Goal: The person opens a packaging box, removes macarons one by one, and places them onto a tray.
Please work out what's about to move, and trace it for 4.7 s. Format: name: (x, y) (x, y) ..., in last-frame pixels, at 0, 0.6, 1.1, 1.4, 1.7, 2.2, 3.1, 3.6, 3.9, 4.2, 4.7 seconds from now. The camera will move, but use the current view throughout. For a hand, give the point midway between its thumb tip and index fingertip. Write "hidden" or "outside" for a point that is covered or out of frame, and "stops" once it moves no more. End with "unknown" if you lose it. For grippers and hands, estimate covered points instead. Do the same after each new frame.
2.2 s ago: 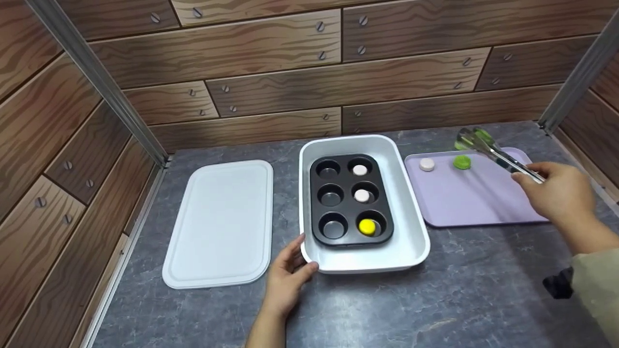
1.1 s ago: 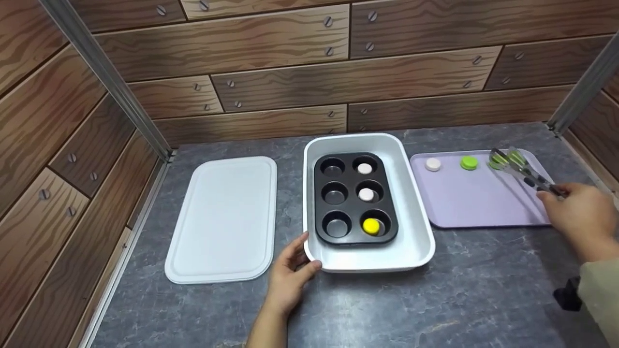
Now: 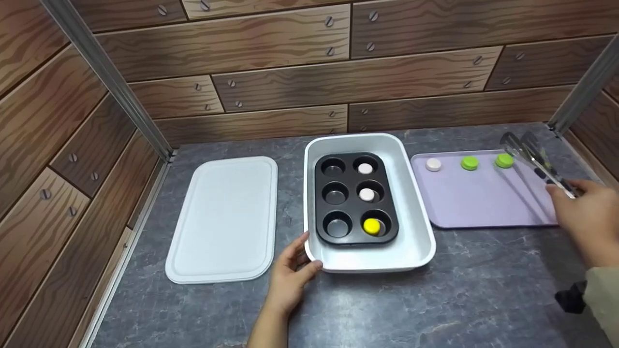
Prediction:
metal tongs: (542, 167) (470, 178) (431, 212) (420, 222) (419, 226) (415, 226) (421, 220) (455, 188) (474, 178) (478, 186) (475, 195)
yellow macaron: (371, 225) (371, 225) (371, 225) (371, 225) (371, 225) (373, 223) (376, 210) (408, 167) (433, 157) (441, 166) (441, 179)
right hand: (561, 188) (496, 195) (459, 225) (446, 233) (443, 235) (438, 236) (447, 231) (483, 207) (501, 198) (503, 205) (499, 213)

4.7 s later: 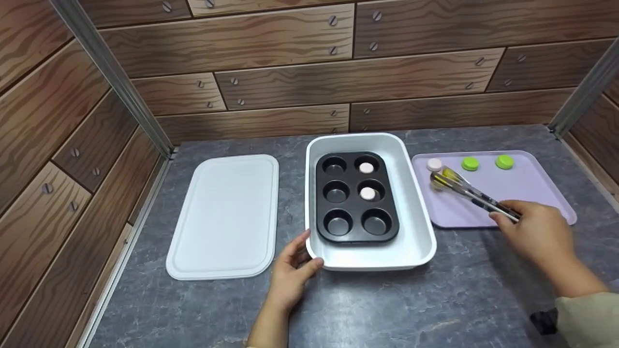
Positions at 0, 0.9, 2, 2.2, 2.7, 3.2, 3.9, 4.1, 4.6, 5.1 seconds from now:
metal tongs: (476, 195) (476, 188) (406, 195) (403, 198) (400, 198) (400, 198) (423, 180) (437, 175) (483, 174) (501, 186)
pale pink macaron: (367, 193) (367, 193) (367, 193) (367, 193) (369, 192) (370, 191) (389, 165) (402, 158) (451, 155) (472, 168)
right hand: (499, 213) (500, 208) (434, 207) (428, 210) (424, 211) (423, 212) (449, 197) (462, 193) (507, 194) (523, 207)

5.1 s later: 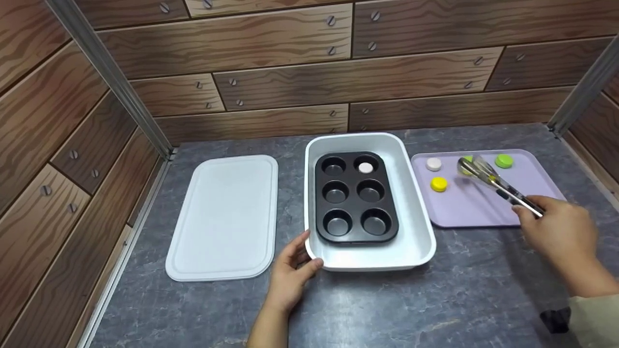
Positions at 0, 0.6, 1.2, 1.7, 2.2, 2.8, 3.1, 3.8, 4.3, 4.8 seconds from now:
metal tongs: (500, 186) (508, 193) (507, 199) (485, 180) (423, 168) (396, 169) (393, 167) (387, 167) (406, 159) (472, 153)
pale pink macaron: (471, 167) (476, 179) stops
pale pink macaron: (366, 167) (366, 167) (366, 167) (366, 167) (366, 167) (366, 167) (366, 167) (366, 164) (379, 150) (440, 137)
right hand: (522, 207) (530, 215) (529, 220) (508, 200) (448, 182) (416, 183) (414, 182) (409, 183) (431, 175) (495, 171)

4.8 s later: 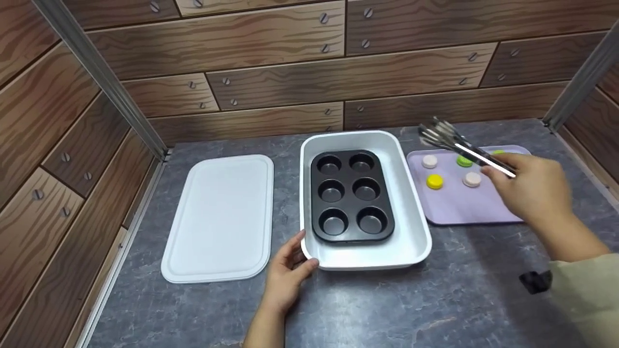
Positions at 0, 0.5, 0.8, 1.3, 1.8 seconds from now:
metal tongs: (467, 150) (526, 166) (536, 177) (540, 188) (545, 187)
pale pink macaron: (434, 134) (493, 147) (506, 162) (506, 175) (506, 179)
right hand: (490, 168) (552, 184) (562, 198) (562, 207) (569, 208)

